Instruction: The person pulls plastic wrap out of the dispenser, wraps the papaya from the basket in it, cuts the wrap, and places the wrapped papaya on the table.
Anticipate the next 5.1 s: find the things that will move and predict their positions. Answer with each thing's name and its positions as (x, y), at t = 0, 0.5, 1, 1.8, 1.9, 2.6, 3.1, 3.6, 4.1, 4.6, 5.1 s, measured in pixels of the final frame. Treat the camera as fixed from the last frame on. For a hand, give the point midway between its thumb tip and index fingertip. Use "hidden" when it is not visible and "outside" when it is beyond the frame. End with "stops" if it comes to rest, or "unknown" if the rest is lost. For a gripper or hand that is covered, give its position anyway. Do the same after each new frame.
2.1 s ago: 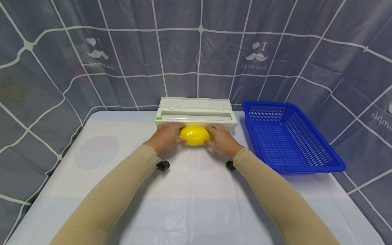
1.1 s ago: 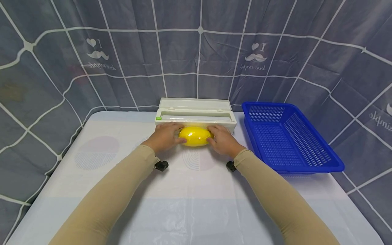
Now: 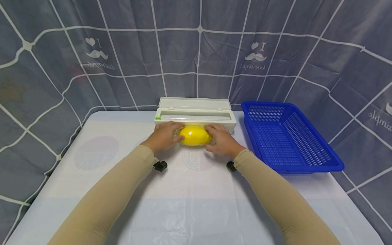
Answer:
yellow papaya: (195, 135) (195, 136) (194, 136) (194, 135) (194, 135) (193, 137) (192, 137) (187, 137) stops
clear plastic wrap sheet: (195, 133) (195, 133) (194, 133) (194, 133) (194, 133) (194, 133) (193, 133) (179, 136) stops
left hand: (183, 132) (184, 136) (183, 136) (183, 131) (183, 131) (176, 129) (162, 121) (152, 118) (157, 114) (160, 115) (160, 116)
right hand: (202, 137) (202, 136) (202, 135) (201, 134) (201, 134) (200, 133) (198, 126) (194, 123) (189, 122) (185, 122) unknown

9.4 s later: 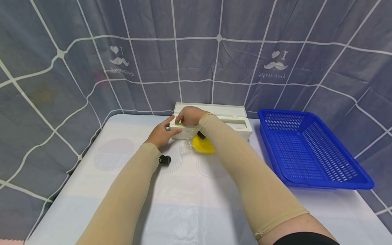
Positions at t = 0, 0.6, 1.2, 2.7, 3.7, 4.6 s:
green slide cutter: (179, 124) (179, 124) (180, 124) (184, 124) (204, 125) (209, 125)
right hand: (177, 124) (177, 123) (178, 124) (183, 125) (201, 126) (208, 126)

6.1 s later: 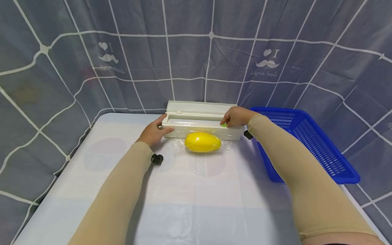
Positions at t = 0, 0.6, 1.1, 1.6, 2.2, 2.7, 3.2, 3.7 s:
green slide cutter: (224, 125) (231, 125) (237, 126) (241, 127) (241, 125) hidden hidden hidden
right hand: (222, 126) (229, 126) (236, 127) (240, 127) (237, 124) (229, 130) (231, 129) (233, 128)

